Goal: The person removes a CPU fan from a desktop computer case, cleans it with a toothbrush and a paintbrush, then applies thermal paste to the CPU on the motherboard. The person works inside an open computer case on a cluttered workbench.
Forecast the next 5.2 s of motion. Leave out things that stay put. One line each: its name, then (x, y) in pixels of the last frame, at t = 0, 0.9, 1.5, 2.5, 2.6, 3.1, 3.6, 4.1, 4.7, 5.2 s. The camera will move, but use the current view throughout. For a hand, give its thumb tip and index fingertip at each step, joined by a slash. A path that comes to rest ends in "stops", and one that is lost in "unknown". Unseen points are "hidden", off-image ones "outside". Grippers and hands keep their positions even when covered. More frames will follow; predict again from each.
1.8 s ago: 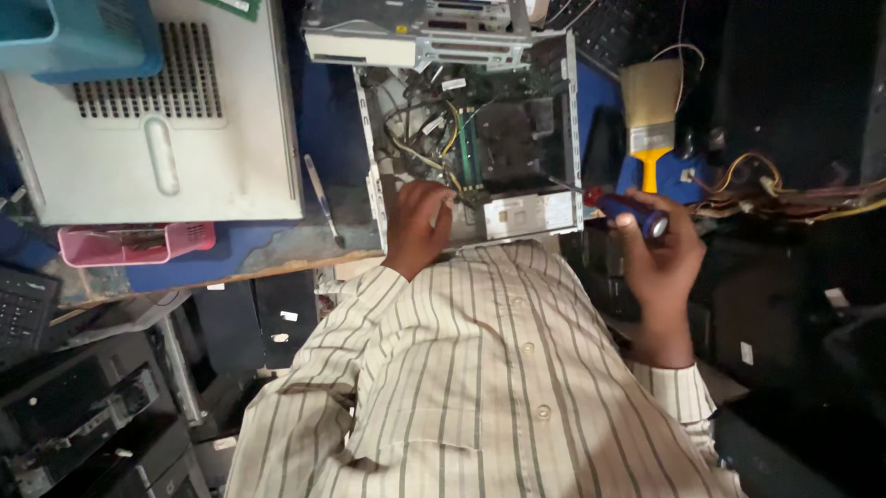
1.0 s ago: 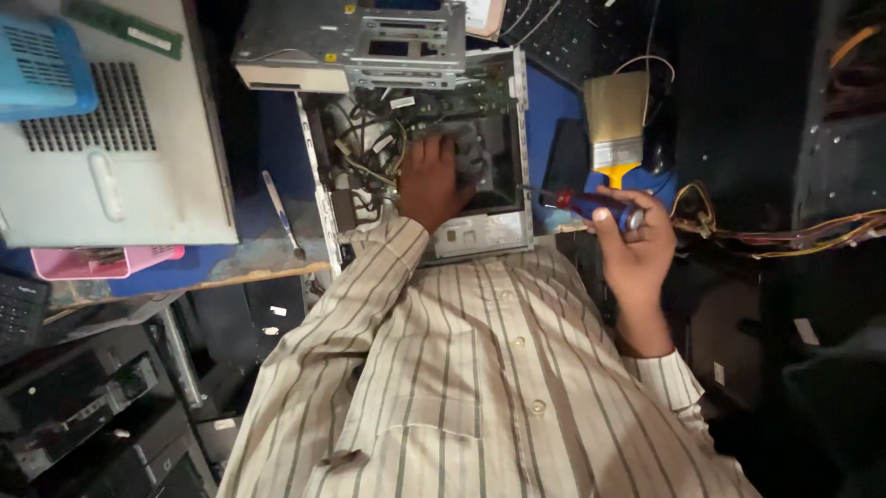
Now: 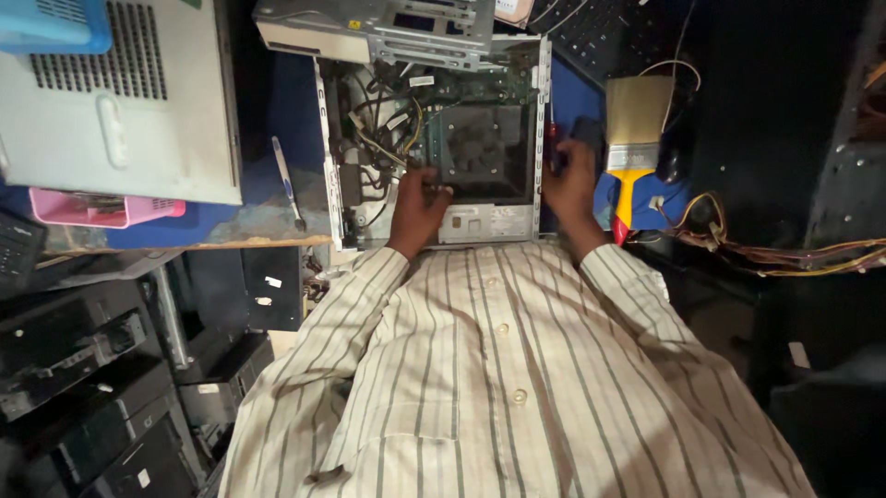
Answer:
left hand: (449, 191)/(433, 171) (460, 198)/(450, 185) (459, 199)/(450, 196) (460, 197)/(444, 199) (461, 198)/(451, 198) (462, 197)/(444, 198) (457, 191)/(436, 182) (466, 154)/(454, 159) (463, 150)/(448, 158) (459, 156)/(453, 159)
right hand: (546, 161)/(562, 146) (537, 119)/(542, 104) (528, 122)/(538, 103) (509, 152)/(535, 95) (511, 155)/(542, 98) (511, 152)/(543, 98) (503, 138)/(512, 93) (511, 151)/(521, 148) (511, 159)/(521, 159) (515, 161)/(521, 159)

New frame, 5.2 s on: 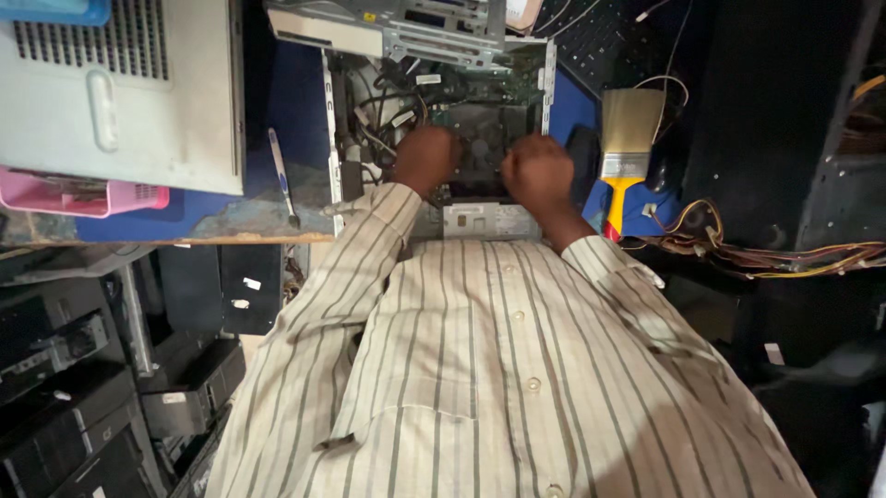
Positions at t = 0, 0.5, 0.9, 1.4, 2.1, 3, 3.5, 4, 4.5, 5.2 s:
left hand: (454, 149)/(447, 153) (452, 146)/(450, 149) (455, 146)/(451, 149) (450, 143)/(449, 147) (455, 142)/(447, 153) (455, 144)/(445, 158) (460, 145)/(453, 154) (459, 160)/(447, 166) (441, 180)/(438, 176) (461, 168)/(458, 164)
right hand: (510, 154)/(515, 152) (507, 156)/(518, 156) (508, 157)/(517, 159) (509, 153)/(519, 158) (512, 154)/(518, 155) (522, 149)/(517, 148) (517, 150)/(518, 151) (504, 160)/(509, 158) (466, 149)/(472, 127) (465, 143)/(477, 93)

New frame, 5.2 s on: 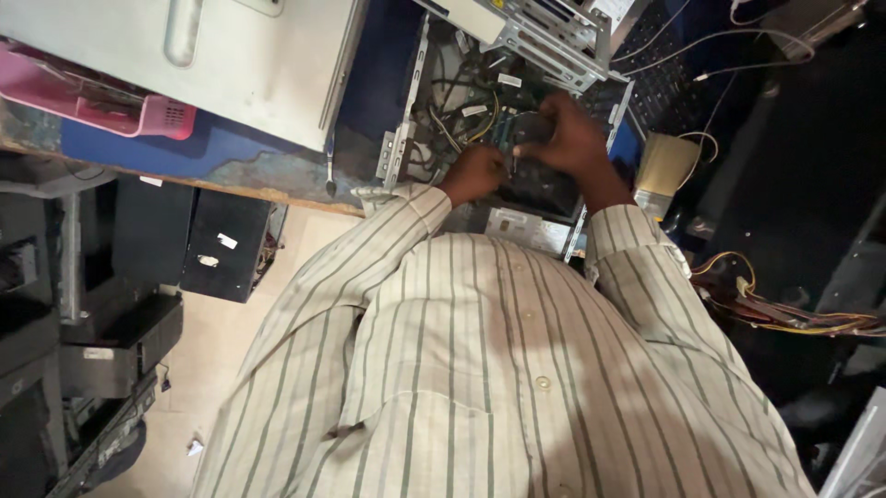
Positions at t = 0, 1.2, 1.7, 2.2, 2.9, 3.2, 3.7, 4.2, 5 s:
left hand: (506, 177)/(503, 171) (505, 173)/(496, 170) (479, 184)/(477, 181) (504, 203)/(495, 191) (497, 191)/(487, 191) (501, 189)/(489, 188) (511, 200)/(498, 187) (506, 196)/(497, 191) (522, 214)/(504, 174)
right hand: (523, 154)/(548, 108) (574, 136)/(602, 108) (569, 169)/(596, 174) (569, 167)/(609, 166) (571, 178)/(574, 172) (574, 180)/(593, 167) (569, 154)/(587, 139) (573, 161)/(580, 130) (591, 129)/(596, 140)

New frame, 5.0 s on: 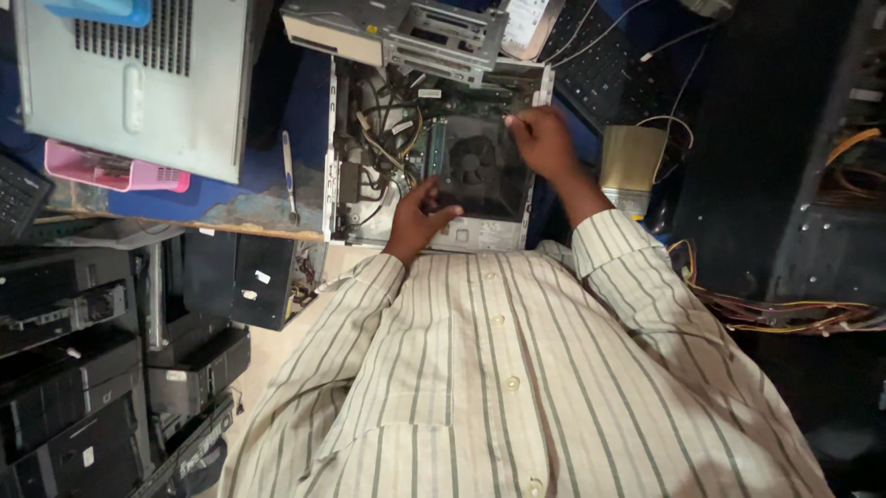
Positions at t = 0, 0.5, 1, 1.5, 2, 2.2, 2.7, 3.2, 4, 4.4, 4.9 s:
black plastic fan shroud: (483, 166) (470, 160) (415, 162) (271, 198) (219, 260) (222, 261) (178, 256) (315, 173) (507, 189) (529, 185) (523, 186)
white and blue toothbrush: (289, 177) (289, 177) (289, 177) hidden hidden hidden hidden (424, 155) (579, 183) (613, 186) (596, 201)
left hand: (459, 212)/(439, 178) (422, 207)/(410, 174) (377, 211)/(365, 185) (263, 255)/(250, 234) (225, 308)/(209, 291) (222, 315)/(213, 297) (192, 318)/(168, 302) (295, 234)/(286, 200) (459, 207)/(467, 185) (476, 198)/(481, 175) (473, 205)/(472, 174)
right hand: (508, 121)/(519, 130) (509, 120)/(508, 121) (590, 144)/(592, 135) (508, 203)/(518, 186) (290, 202)/(282, 195) (277, 170)/(293, 172) (275, 211)/(278, 205) (426, 186)/(423, 170) (589, 225)/(588, 195) (628, 227)/(621, 196) (620, 229)/(606, 210)

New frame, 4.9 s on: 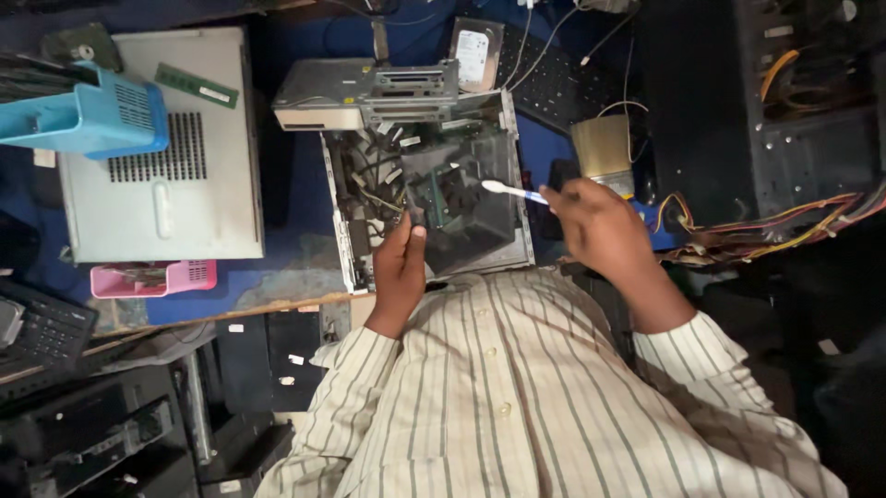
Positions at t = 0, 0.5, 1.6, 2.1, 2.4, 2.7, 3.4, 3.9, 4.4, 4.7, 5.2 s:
black plastic fan shroud: (461, 201) (438, 188) (438, 183) (435, 188) (409, 186) (384, 185) (374, 199) (404, 252) stops
white and blue toothbrush: (527, 195) (505, 223) (470, 250) (457, 254) (433, 251) (405, 271) (357, 256) (278, 256) (286, 271) (283, 280) (250, 282)
left hand: (421, 229)/(415, 204) (407, 226)/(397, 206) (412, 232)/(409, 212) (412, 234)/(409, 222) (412, 240)/(404, 235) (397, 238)/(389, 232) (343, 233)/(351, 216) (356, 258)/(368, 245) stops
right hand: (560, 214)/(541, 200) (537, 237)/(523, 214) (497, 267)/(485, 247) (489, 275)/(477, 252) (460, 276)/(456, 259) (440, 292)/(436, 280) (460, 257)/(455, 236) (412, 242)/(403, 222) (419, 258)/(404, 243) (417, 264)/(405, 247) (416, 252)/(404, 234)

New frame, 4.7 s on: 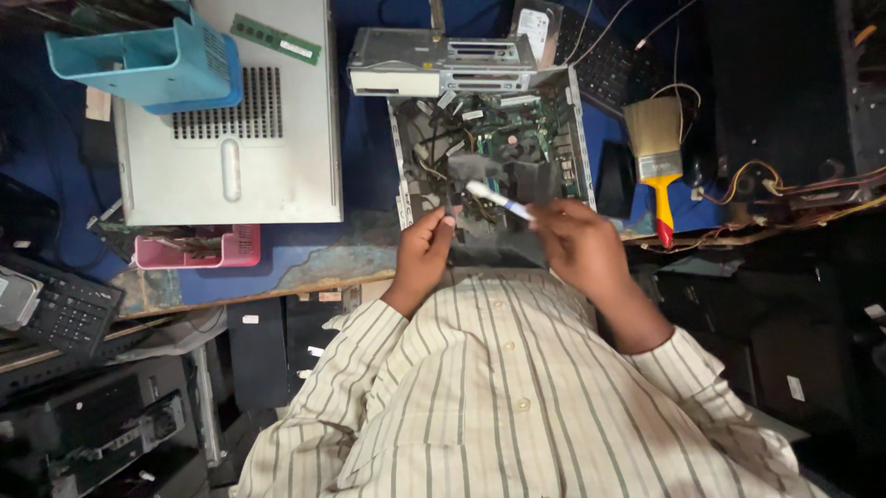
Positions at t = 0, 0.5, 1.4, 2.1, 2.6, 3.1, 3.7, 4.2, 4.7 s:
black plastic fan shroud: (500, 212) (499, 212) (494, 207) (447, 196) (504, 179) (519, 146) (531, 123) (552, 124) (553, 129)
white and blue toothbrush: (511, 206) (524, 195) (525, 193) (613, 178) (647, 170) stops
yellow-handled paintbrush: (659, 165) (659, 165) (659, 165) (659, 165) (707, 150) (673, 158) (585, 169) (625, 117) (657, 101)
left hand: (454, 217)/(462, 204) (451, 220)/(456, 213) (447, 218)/(456, 207) (407, 213)/(407, 202) (465, 200)/(459, 189) (490, 170)/(480, 158) (491, 142)/(486, 132) (521, 142)/(520, 131) (526, 146)/(525, 138)
right hand: (538, 225)/(528, 207) (547, 209)/(541, 189) (544, 205)/(541, 186) (595, 207)/(600, 188) (666, 190)/(682, 183) (671, 205)/(691, 201) (650, 216)/(659, 171) (661, 192)/(674, 146) (681, 184)/(689, 149)

